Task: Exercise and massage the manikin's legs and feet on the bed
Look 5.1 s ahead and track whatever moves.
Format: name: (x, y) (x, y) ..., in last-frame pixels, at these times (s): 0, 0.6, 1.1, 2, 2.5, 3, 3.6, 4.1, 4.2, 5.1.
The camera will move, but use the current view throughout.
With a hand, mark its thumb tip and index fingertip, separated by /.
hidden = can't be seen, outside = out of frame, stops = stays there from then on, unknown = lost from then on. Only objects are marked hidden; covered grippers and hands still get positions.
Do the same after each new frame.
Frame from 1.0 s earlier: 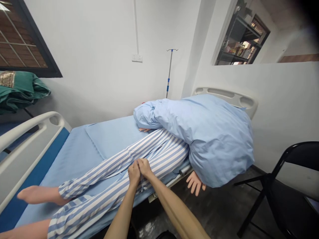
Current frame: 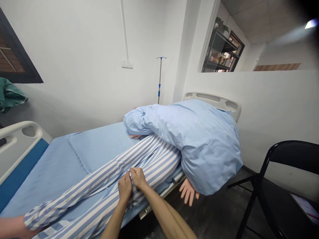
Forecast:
left hand: (128, 171)/(130, 181) (132, 169)/(136, 176) (133, 169)/(135, 176) (136, 167)/(139, 175) (142, 161)/(145, 167) (142, 161)/(145, 168) (144, 158)/(148, 163) (145, 156)/(149, 161) (147, 155)/(150, 160) (151, 153)/(153, 159)
right hand: (132, 167)/(133, 175) (135, 165)/(135, 173) (136, 165)/(137, 173) (143, 160)/(146, 167) (145, 160)/(145, 166) (145, 158)/(146, 164) (147, 155)/(147, 162) (151, 155)/(150, 162) (152, 154)/(151, 161) (154, 152)/(153, 159)

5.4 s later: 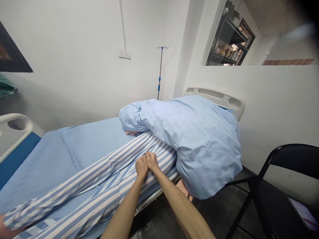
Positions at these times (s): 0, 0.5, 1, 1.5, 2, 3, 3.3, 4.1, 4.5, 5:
left hand: (145, 155)/(148, 161) (146, 155)/(149, 161) (150, 154)/(153, 158) (151, 151)/(155, 157) (154, 152)/(156, 155) (156, 149)/(160, 153) (157, 150)/(161, 154) outside/(41, 226) (30, 236)/(40, 227) (30, 230)/(39, 228)
right hand: (147, 152)/(146, 159) (150, 152)/(149, 159) (153, 149)/(153, 156) (155, 149)/(155, 155) (156, 147)/(157, 154) (158, 146)/(160, 152) (161, 145)/(161, 150) (161, 146)/(160, 150) (121, 167)/(122, 174) (26, 226)/outside

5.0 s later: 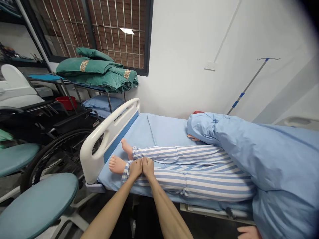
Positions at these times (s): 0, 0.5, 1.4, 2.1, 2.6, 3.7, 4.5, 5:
left hand: (142, 162)/(143, 164) (141, 157)/(143, 163) (139, 154)/(142, 161) (142, 162)/(143, 163) (145, 160)/(146, 165) (148, 161)/(149, 165) stops
right hand: (145, 160)/(141, 165) (145, 159)/(142, 166) (145, 159)/(141, 166) (147, 161)/(144, 167) (148, 160)/(145, 166) (151, 158)/(148, 165) (155, 159)/(152, 166) (155, 160)/(153, 167)

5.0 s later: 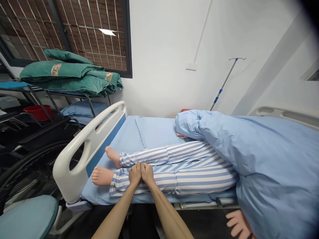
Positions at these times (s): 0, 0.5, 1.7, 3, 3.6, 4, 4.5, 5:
left hand: (138, 162)/(141, 167) (144, 162)/(145, 165) (146, 160)/(149, 165) (150, 159)/(152, 165) (153, 159)/(155, 166) (154, 154)/(156, 161) (157, 160)/(159, 165) (158, 157)/(160, 163)
right hand: (143, 162)/(142, 169) (147, 161)/(145, 167) (149, 158)/(147, 165) (154, 162)/(151, 169) (158, 155)/(157, 163) (158, 160)/(156, 167) (160, 157)/(158, 163) (162, 159)/(160, 166)

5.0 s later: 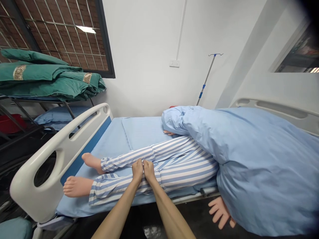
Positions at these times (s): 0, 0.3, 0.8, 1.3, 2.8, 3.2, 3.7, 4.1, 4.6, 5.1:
left hand: (141, 158)/(143, 165) (142, 159)/(146, 166) (142, 160)/(146, 167) (145, 160)/(149, 167) (151, 159)/(154, 166) (157, 160)/(161, 167) (158, 161)/(161, 167) (161, 160)/(163, 164) (160, 161)/(162, 165) (163, 157)/(165, 164)
right hand: (145, 160)/(143, 168) (147, 160)/(145, 167) (147, 160)/(146, 168) (150, 159)/(148, 166) (157, 160)/(155, 167) (160, 159)/(158, 165) (161, 160)/(160, 167) (163, 159)/(161, 165) (163, 159)/(162, 166) (166, 159)/(164, 165)

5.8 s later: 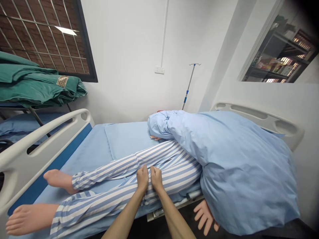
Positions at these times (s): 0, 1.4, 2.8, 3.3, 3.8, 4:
left hand: (146, 164)/(147, 174) (152, 167)/(156, 174) (155, 165)/(158, 172) (160, 165)/(164, 173) (161, 164)/(165, 171) (162, 162)/(166, 170)
right hand: (153, 166)/(152, 174) (155, 163)/(156, 170) (159, 166)/(159, 173) (163, 162)/(164, 170) (163, 165)/(164, 172) (166, 163)/(165, 170)

